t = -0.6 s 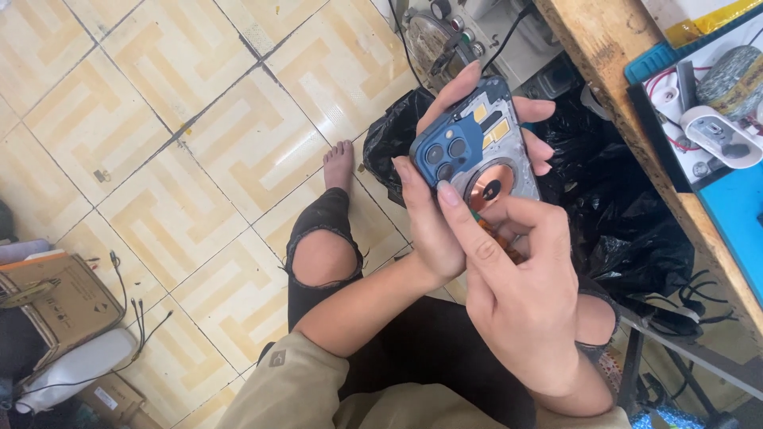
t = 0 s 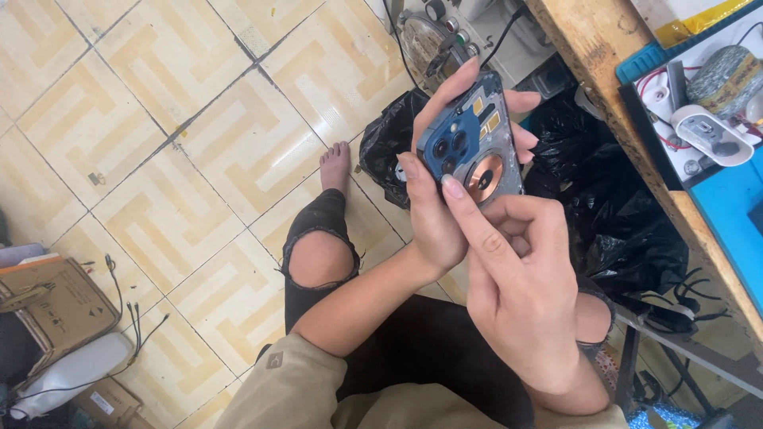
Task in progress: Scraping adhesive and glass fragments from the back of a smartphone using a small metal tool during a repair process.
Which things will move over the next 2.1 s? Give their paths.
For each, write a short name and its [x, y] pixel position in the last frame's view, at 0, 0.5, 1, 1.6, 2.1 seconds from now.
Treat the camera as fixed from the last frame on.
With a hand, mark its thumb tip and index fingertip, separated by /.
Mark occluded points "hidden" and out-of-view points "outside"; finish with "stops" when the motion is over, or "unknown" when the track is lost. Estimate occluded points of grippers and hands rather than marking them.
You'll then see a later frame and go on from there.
blue smartphone with exposed back: [477, 161] [471, 141] [468, 138] [440, 137] [444, 133]
left hand: [403, 157]/[474, 69] [427, 162]/[470, 70] [417, 161]/[459, 71] [361, 94]/[431, 21] [388, 93]/[439, 19]
right hand: [481, 223]/[458, 186] [492, 220]/[473, 181] [486, 221]/[464, 183] [568, 234]/[544, 183] [520, 208]/[525, 193]

